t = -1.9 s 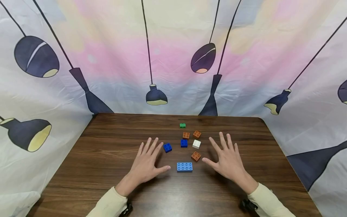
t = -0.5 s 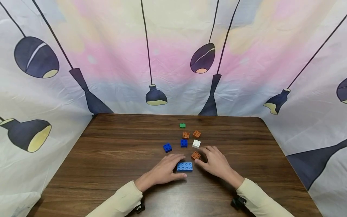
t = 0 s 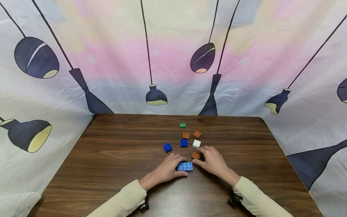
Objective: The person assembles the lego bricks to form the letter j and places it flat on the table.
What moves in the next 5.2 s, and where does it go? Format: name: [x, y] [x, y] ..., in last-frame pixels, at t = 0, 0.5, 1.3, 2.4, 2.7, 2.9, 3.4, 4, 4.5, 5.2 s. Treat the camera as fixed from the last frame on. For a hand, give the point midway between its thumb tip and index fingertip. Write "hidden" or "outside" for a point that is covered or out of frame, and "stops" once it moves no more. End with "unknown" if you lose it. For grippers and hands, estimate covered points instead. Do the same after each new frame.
left hand: [183, 168] [182, 167] [182, 164] [182, 164] [182, 165] [182, 165] [180, 162] [167, 149] stops
right hand: [191, 156] [192, 156] [189, 157] [186, 162] [186, 162] [185, 162] [184, 163] stops

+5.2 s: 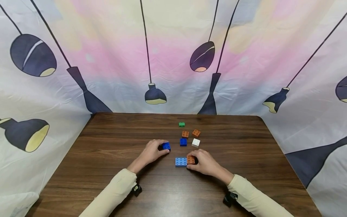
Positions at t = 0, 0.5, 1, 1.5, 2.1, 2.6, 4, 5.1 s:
dark blue square lego brick: [166, 146] [171, 151] [175, 156] [176, 160] stops
left hand: [164, 147] [169, 152] [173, 158] [174, 161] [174, 161] [175, 161] [184, 162] [184, 162]
right hand: [183, 162] [183, 162] [183, 162] [183, 162] [183, 162] [183, 162] [192, 143] [193, 143]

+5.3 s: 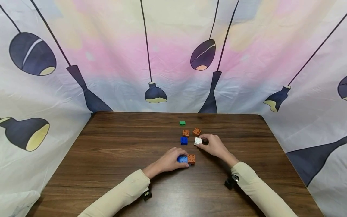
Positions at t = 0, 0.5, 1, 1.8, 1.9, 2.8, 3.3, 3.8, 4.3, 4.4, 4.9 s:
white square lego brick: [198, 141] [197, 143] [194, 146] [192, 154] stops
right hand: [194, 142] [193, 143] [190, 147] [187, 155] [187, 156] [187, 157] [187, 158] [187, 158] [191, 145] [192, 143] [194, 133]

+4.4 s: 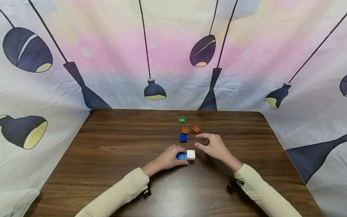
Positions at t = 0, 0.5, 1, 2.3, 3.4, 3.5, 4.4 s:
orange square lego brick: [196, 129] [196, 129] [196, 129] [198, 129] [196, 135] [195, 137] [192, 148]
right hand: [191, 141] [194, 130] [193, 129] [194, 129] [191, 136] [191, 137] [186, 149]

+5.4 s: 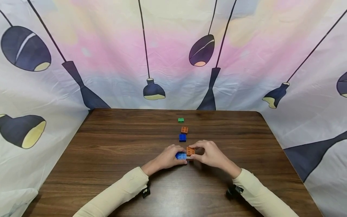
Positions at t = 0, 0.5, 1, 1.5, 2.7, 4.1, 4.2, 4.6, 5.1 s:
dark blue square lego brick: [183, 138] [183, 138] [183, 138] [183, 138] [183, 138] [183, 138] [184, 138] [188, 136] [190, 136]
right hand: [185, 152] [185, 153] [185, 153] [186, 146] [180, 137] [178, 139] [179, 138] [182, 136] [185, 136]

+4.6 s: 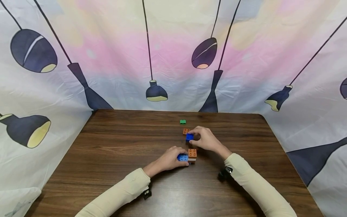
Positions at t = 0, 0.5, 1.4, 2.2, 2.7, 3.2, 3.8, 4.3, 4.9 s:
dark blue square lego brick: [190, 137] [192, 138] [193, 147] [193, 150] stops
right hand: [184, 138] [187, 138] [188, 148] [187, 151] stops

